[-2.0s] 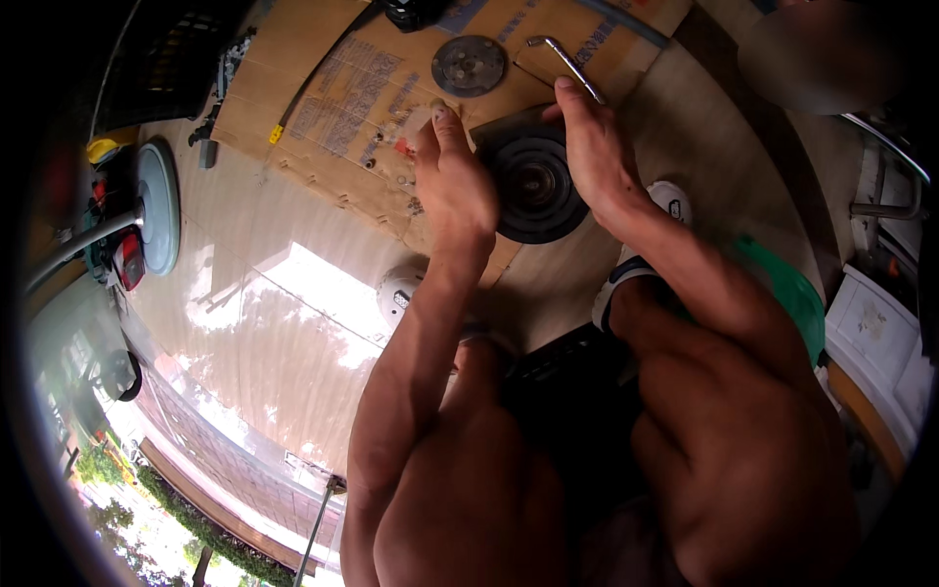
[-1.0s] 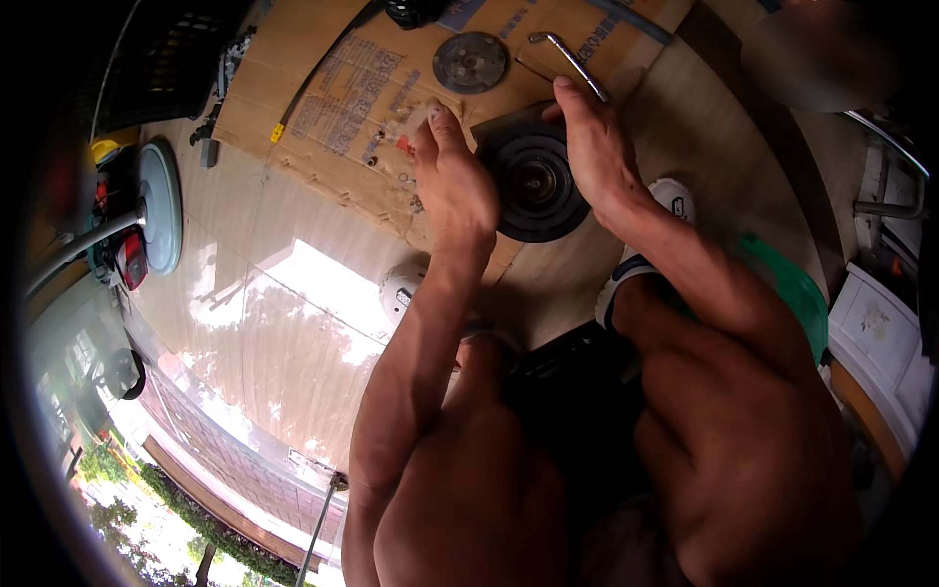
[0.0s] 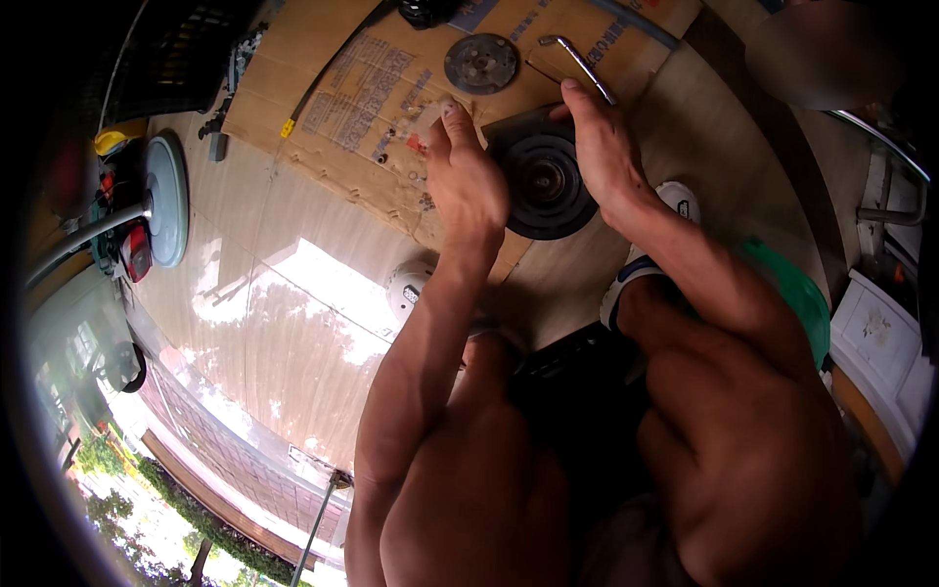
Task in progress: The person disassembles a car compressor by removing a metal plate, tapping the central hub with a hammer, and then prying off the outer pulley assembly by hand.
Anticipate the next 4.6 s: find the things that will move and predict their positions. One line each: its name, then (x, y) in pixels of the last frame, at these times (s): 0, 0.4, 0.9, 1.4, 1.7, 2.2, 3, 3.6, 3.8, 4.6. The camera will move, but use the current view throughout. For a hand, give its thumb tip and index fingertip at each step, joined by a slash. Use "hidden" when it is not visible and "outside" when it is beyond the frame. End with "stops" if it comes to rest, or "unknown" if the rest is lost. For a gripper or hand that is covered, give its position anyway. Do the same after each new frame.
black compressor pulley: (544, 179) (544, 181) (541, 185) (530, 186) (530, 188) (527, 194) (526, 192) (524, 195) (531, 191) (536, 182)
left hand: (448, 103)/(449, 116) (444, 109)/(470, 122) (530, 228)/(482, 157) (564, 217)/(517, 139) (564, 216)/(520, 136) (561, 214)/(514, 139) (561, 216)/(513, 138) (558, 216)/(511, 140) (555, 216)/(511, 135) (555, 202)/(523, 133)
right hand: (574, 79)/(557, 116) (571, 78)/(556, 115) (544, 232)/(513, 116) (565, 214)/(493, 162) (568, 207)/(493, 161) (559, 212)/(503, 167) (556, 215)/(498, 168) (557, 216)/(495, 176) (563, 223)/(497, 166) (545, 215)/(516, 126)

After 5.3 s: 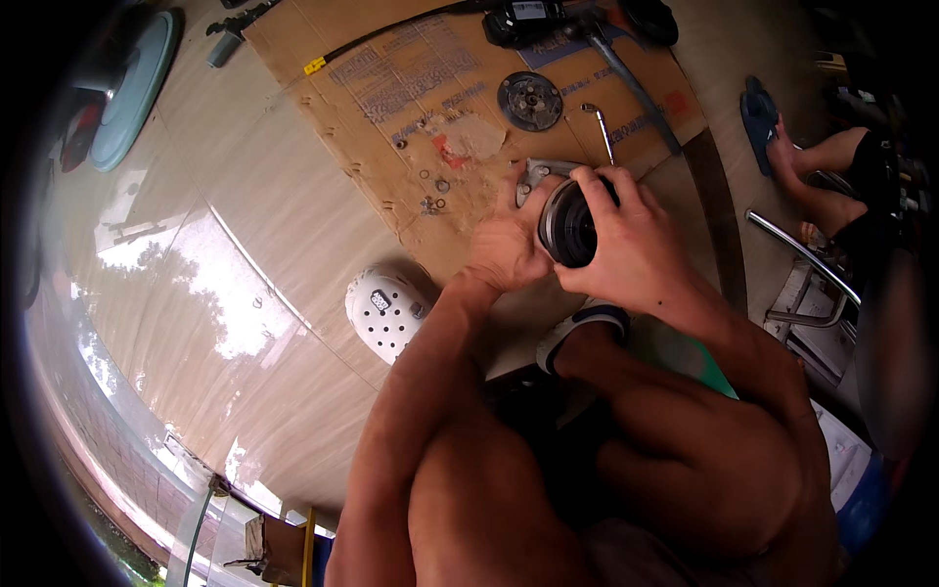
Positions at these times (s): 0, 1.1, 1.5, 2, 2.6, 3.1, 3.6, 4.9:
black compressor pulley: (577, 222) (578, 221) (579, 221) (595, 227) stops
L-shaped chrome socket wrench: (605, 132) (605, 132) (605, 132) (605, 132) (605, 132) (607, 134) (692, 198) (636, 223)
left hand: (551, 244)/(559, 178) (555, 239)/(557, 176) (561, 244)/(561, 173) (558, 255)/(556, 182) (545, 228)/(501, 170) (539, 234)/(503, 180) (564, 299)/(540, 182) (578, 272)/(584, 180)
right hand: (578, 254)/(583, 170) (576, 250)/(582, 168) (567, 259)/(581, 159) (690, 146)/(671, 119) (604, 154)/(627, 137) (597, 159)/(600, 151) (681, 244)/(662, 257) (629, 239)/(616, 253)

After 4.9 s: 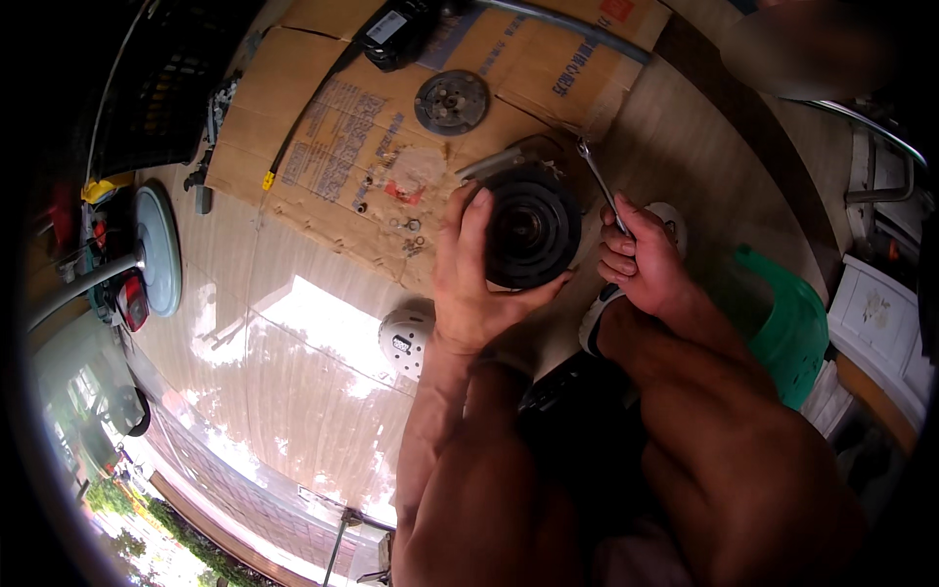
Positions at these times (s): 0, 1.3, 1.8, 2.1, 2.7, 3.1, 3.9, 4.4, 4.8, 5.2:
L-shaped chrome socket wrench: (602, 183) (573, 186) (574, 187) (626, 155) (559, 182) (552, 185) (551, 186) (558, 191) stops
left hand: (556, 265)/(485, 187) (558, 266)/(496, 189) (557, 264)/(496, 194) (554, 269)/(493, 198) (480, 240)/(451, 206) (500, 248)/(462, 230) (506, 235)/(462, 220) stops
right hand: (623, 193)/(611, 218) (622, 203)/(609, 242) (595, 224)/(594, 259) (623, 192)/(611, 231) (589, 210)/(585, 252) (580, 214)/(579, 253) (581, 220)/(579, 257) (592, 217)/(588, 262) (601, 205)/(595, 246) (605, 203)/(595, 240)

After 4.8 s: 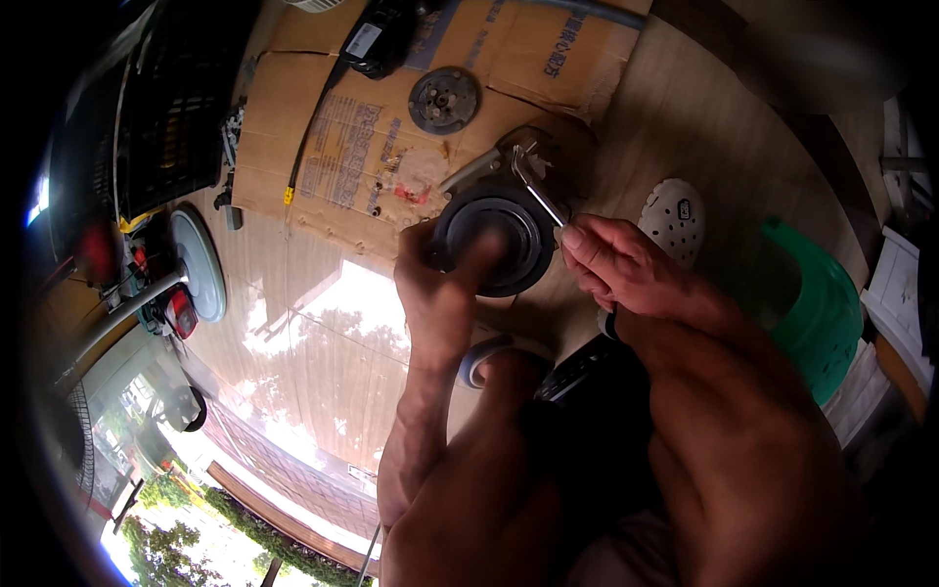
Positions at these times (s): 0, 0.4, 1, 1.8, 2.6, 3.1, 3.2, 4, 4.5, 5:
L-shaped chrome socket wrench: (538, 195) (530, 198) (501, 174) (464, 137) stops
left hand: (493, 237)/(456, 225) (493, 237)/(459, 221) (488, 241)/(450, 220) (502, 239)/(458, 215) (495, 239)/(459, 208) (512, 246)/(468, 211) (516, 245)/(471, 209) (504, 244)/(471, 208) (497, 247)/(463, 214) (508, 245)/(469, 212)
right hand: (584, 199)/(585, 240) (590, 195)/(585, 233) (558, 177)/(570, 214) (511, 236)/(526, 192) (511, 223)/(503, 185) (530, 216)/(522, 174) (533, 215)/(523, 170) (524, 222)/(518, 177) (513, 226)/(511, 174) (527, 216)/(521, 173)

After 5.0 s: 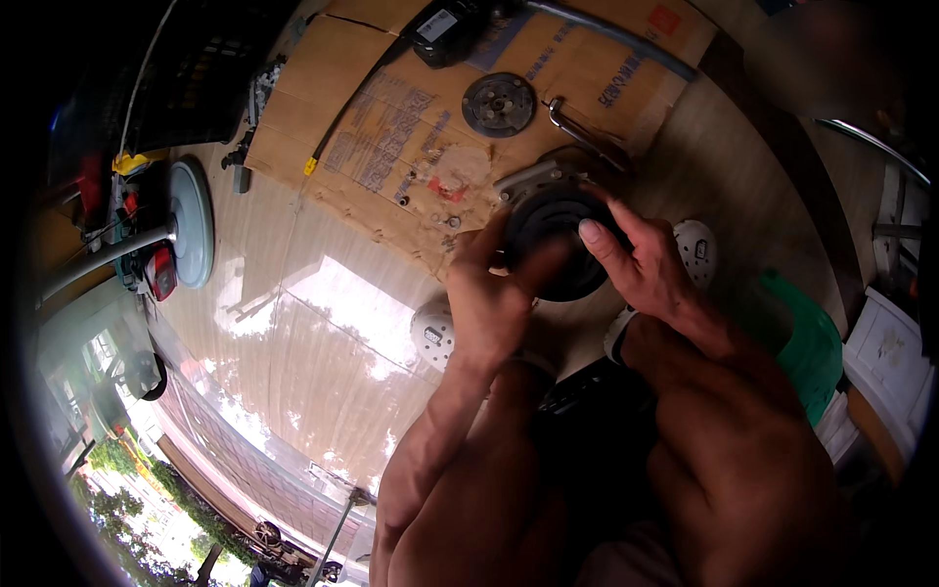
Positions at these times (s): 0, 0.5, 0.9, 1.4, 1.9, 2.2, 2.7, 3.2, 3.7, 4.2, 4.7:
black compressor pulley: (559, 242) (550, 198) (533, 207) (572, 304) (618, 284) (652, 288) (702, 293) (635, 304) (556, 340) (546, 325) (602, 288)
left hand: (562, 252)/(519, 214) (518, 199)/(482, 150) (505, 209)/(477, 165) (545, 336)/(520, 264) (584, 360)/(568, 291) (618, 396)/(630, 375) (629, 409)/(573, 256) (627, 410)/(562, 198) (591, 427)/(471, 228) (594, 408)/(410, 232) (619, 394)/(473, 196)
right hand: (587, 227)/(582, 187) (583, 170)/(568, 127) (562, 179)/(552, 141) (606, 314)/(600, 241) (627, 278)/(614, 213) (655, 275)/(614, 211) (698, 273)/(598, 235) (662, 494)/(636, 444) (630, 498)/(605, 444) (606, 355)/(533, 229) (658, 300)/(579, 200)

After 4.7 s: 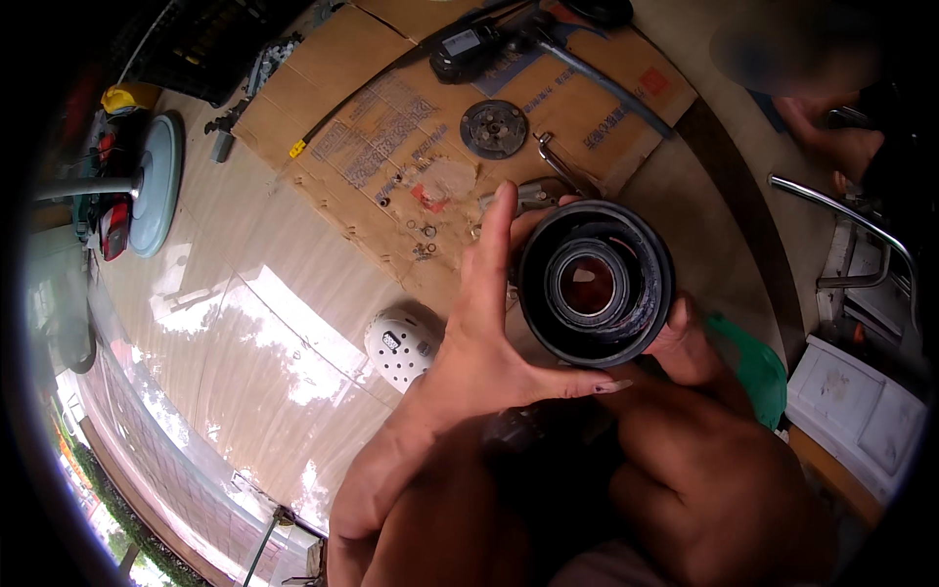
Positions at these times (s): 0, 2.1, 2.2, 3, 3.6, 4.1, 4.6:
black compressor pulley: (594, 283) (614, 290) (613, 290) (606, 286) (600, 287) (631, 259) (645, 241)
left hand: (606, 385)/(498, 181) (602, 371)/(563, 214) (599, 375)/(560, 209) (585, 346)/(586, 292) (610, 399)/(586, 303) (539, 357)/(519, 298) (536, 334)/(484, 251)
right hand: (648, 289)/(576, 209) (682, 240)/(585, 245) (685, 241)/(587, 245) (690, 270)/(576, 229) (684, 284)/(569, 214) (710, 241)/(622, 200) (719, 215)/(598, 196)

